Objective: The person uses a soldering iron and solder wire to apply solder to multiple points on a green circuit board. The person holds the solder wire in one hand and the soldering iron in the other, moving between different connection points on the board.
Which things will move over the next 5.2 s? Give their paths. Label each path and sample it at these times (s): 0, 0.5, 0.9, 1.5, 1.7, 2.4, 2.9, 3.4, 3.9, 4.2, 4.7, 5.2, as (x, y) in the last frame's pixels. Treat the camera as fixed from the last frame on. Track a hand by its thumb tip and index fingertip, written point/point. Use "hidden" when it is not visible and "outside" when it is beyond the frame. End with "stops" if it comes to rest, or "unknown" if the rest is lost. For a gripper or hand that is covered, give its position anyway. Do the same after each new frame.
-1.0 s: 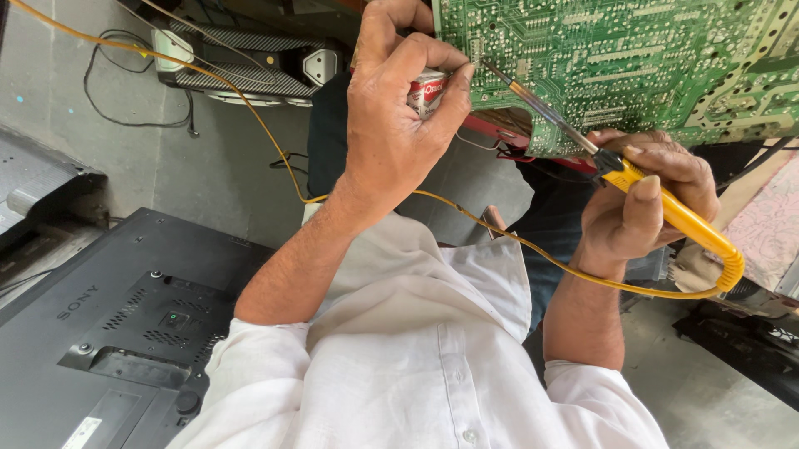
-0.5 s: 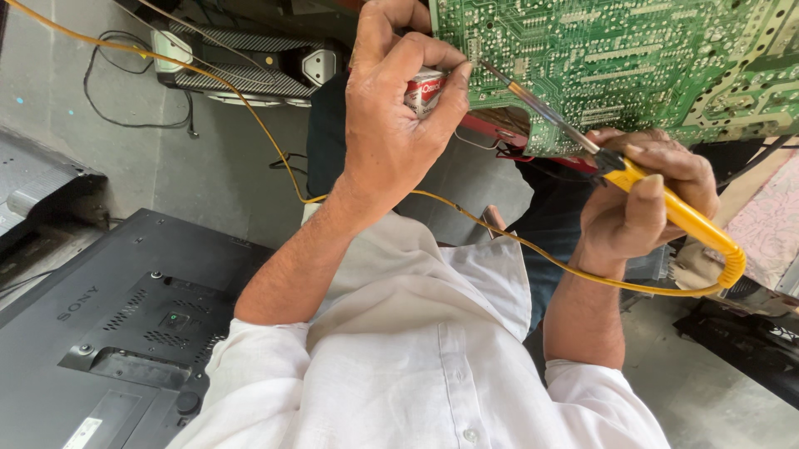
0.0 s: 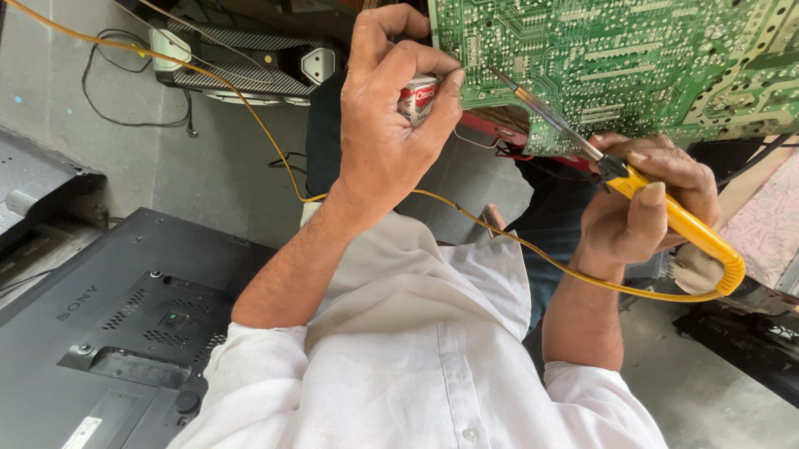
yellow soldering iron: (632, 183) (636, 206) (628, 227) (604, 240) (595, 234) (589, 235) (591, 233) (590, 232) (595, 233) (592, 230) (591, 233) (596, 239)
solder wire spool with red and white label: (417, 97) (410, 109) (405, 125) (435, 127) (442, 123) (445, 121) (448, 121) (450, 120) (454, 118) stops
green circuit board: (621, 67) (622, 74) (623, 81) stops
left hand: (456, 81)/(446, 78) (451, 91)/(442, 85) (440, 108)/(429, 105) (473, 114)/(470, 106) (477, 109)/(475, 99) (480, 106)/(478, 96) (484, 105)/(483, 96) (488, 106)/(485, 93) (491, 101)/(488, 91) (496, 99)/(491, 89) (500, 100)/(494, 92) (490, 99)/(488, 91)
right hand: (660, 189)/(655, 165) (662, 210)/(652, 185) (651, 229)/(646, 205) (620, 258)/(621, 223) (608, 249)/(609, 215) (601, 252)/(604, 215) (608, 251)/(608, 219) (605, 249)/(605, 214) (612, 250)/(612, 218) (608, 247)/(609, 216) (605, 252)/(606, 217) (612, 259)/(615, 227)

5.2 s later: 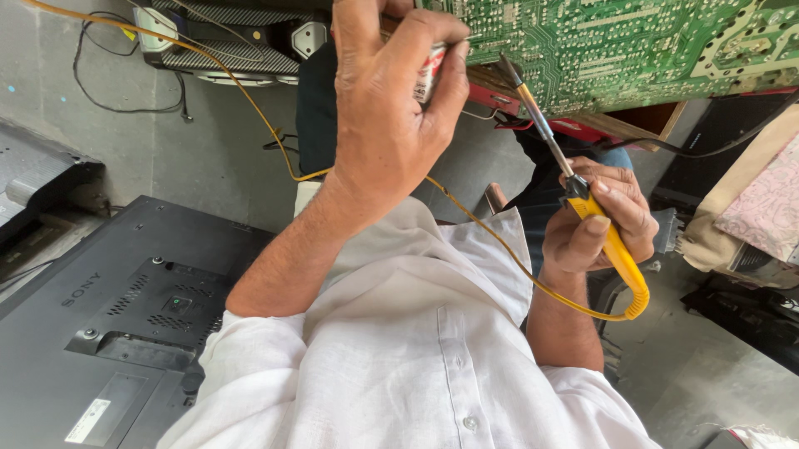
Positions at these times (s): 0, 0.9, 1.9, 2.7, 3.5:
yellow soldering iron: (583, 203) (579, 200) (581, 201) (576, 208) (566, 202)
solder wire spool with red and white label: (428, 74) (443, 79) (444, 79) stops
left hand: (461, 51)/(456, 39) (477, 52)/(474, 43) stops
right hand: (599, 223)/(603, 190) (592, 219)/(596, 184) (594, 219)/(599, 184) (583, 228)/(592, 190) (571, 224)/(580, 183)

